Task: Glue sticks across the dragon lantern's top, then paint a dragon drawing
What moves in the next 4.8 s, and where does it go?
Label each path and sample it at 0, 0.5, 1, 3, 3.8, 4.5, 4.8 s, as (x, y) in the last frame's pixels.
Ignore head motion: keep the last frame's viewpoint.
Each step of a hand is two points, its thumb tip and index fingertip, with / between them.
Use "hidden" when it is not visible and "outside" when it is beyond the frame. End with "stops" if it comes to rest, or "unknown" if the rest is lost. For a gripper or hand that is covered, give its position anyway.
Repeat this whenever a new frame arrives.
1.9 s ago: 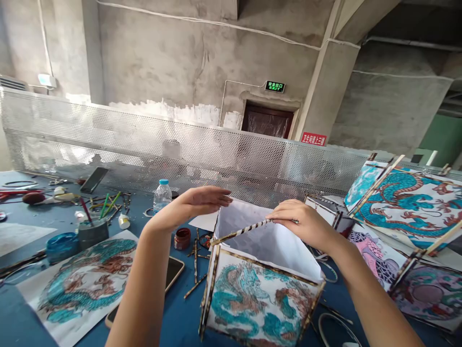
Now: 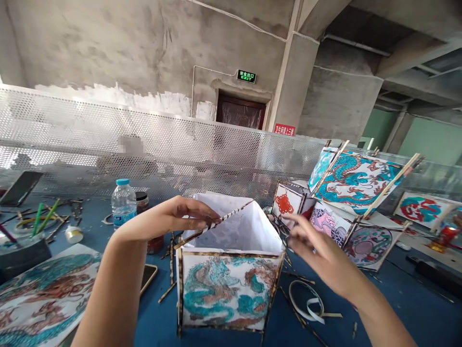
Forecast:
dragon lantern with open top: (227, 270) (228, 273) (223, 272) (212, 273) stops
long striped bamboo stick: (217, 223) (215, 228) (207, 226) (198, 225) (200, 223) (202, 227) (202, 227)
left hand: (207, 225)/(221, 221) (216, 225)/(225, 220) (210, 223)/(218, 217) (199, 220)/(211, 210) (193, 201)/(198, 191) (190, 184)/(199, 187) (196, 191)/(210, 201)

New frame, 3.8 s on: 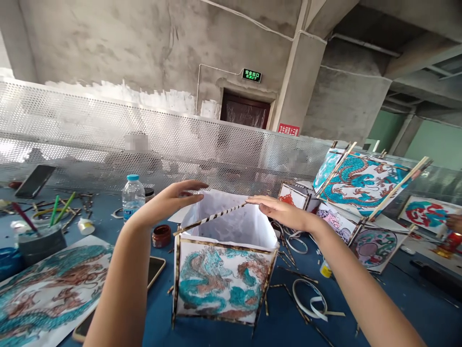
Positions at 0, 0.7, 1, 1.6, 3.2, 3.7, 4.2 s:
dragon lantern with open top: (224, 264) (224, 264) (225, 265) (234, 268) stops
long striped bamboo stick: (215, 216) (218, 220) (218, 220) (218, 220) (210, 208) (250, 183) (239, 184)
left hand: (204, 196)/(208, 188) (200, 180)/(208, 184) (206, 187)/(218, 197) (208, 191)/(218, 203) (206, 193)/(212, 192) stops
right hand: (258, 208)/(245, 202) (271, 215)/(262, 191) (269, 296)/(279, 259) (277, 288)/(275, 261) (214, 210)/(210, 215) (248, 185)/(252, 188) (242, 191)/(245, 193)

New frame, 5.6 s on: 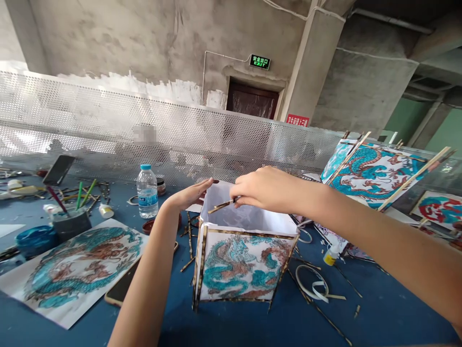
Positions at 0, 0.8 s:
long striped bamboo stick: (232, 201) (225, 212)
right hand: (237, 201)/(237, 204) (229, 211)/(234, 212)

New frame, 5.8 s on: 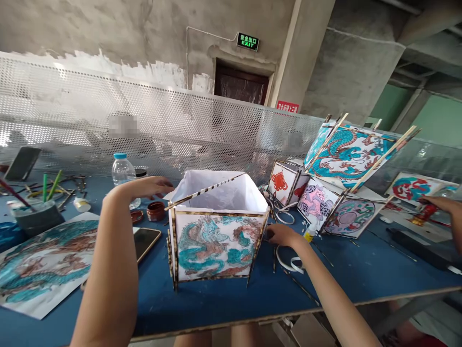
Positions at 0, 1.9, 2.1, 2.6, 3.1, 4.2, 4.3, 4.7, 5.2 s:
short mottled bamboo stick: hidden hidden hidden hidden hidden hidden hidden (157, 170) (180, 139)
left hand: (175, 191)/(175, 188) (167, 182)/(167, 177) (157, 179)/(162, 173) (138, 266)/(141, 226) (179, 297)/(181, 272) (175, 250)/(170, 243) (172, 247)/(167, 245) (156, 167)/(161, 172) (181, 142)/(182, 144)
right hand: (268, 243)/(264, 240) (275, 238)/(271, 229) (271, 244)/(266, 233) (248, 292)/(243, 250) (243, 281)/(243, 254) (269, 275)/(273, 248) (275, 271)/(277, 246) (276, 196)/(273, 174) (169, 132)/(182, 137)

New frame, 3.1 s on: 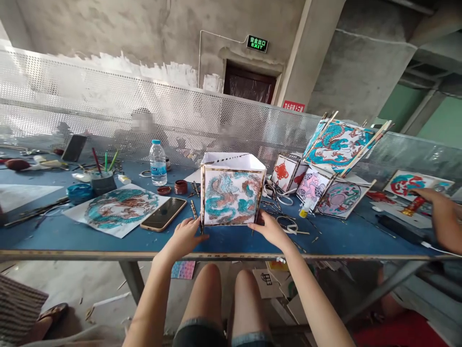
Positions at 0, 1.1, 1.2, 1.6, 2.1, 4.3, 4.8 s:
short mottled bamboo stick: hidden hidden hidden (197, 143) (215, 122) hidden hidden
short mottled bamboo stick: hidden hidden hidden hidden (201, 159) hidden (200, 128)
left hand: (205, 233)/(205, 221) (198, 209)/(194, 206) (197, 207)/(193, 206) (198, 140)/(198, 146) (216, 124)/(215, 126) unknown
right hand: (250, 224)/(250, 211) (268, 223)/(272, 210) (272, 221)/(275, 209) (273, 157)/(272, 144) (211, 117)/(216, 121) (274, 174)/(277, 178) (254, 143)/(253, 142)

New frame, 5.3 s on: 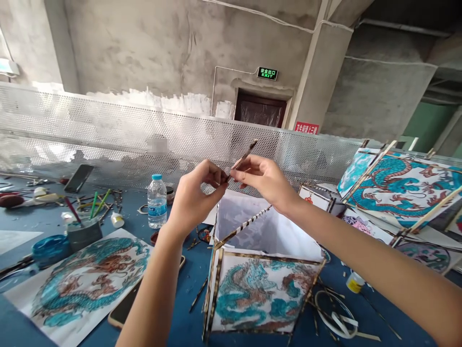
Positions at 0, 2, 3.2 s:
short mottled bamboo stick: (238, 163) (247, 206) (253, 204)
left hand: (227, 183)/(220, 182) (217, 205)/(227, 196) (219, 202)/(225, 188)
right hand: (229, 171)/(233, 172) (233, 211)/(237, 209) (272, 195)/(267, 192)

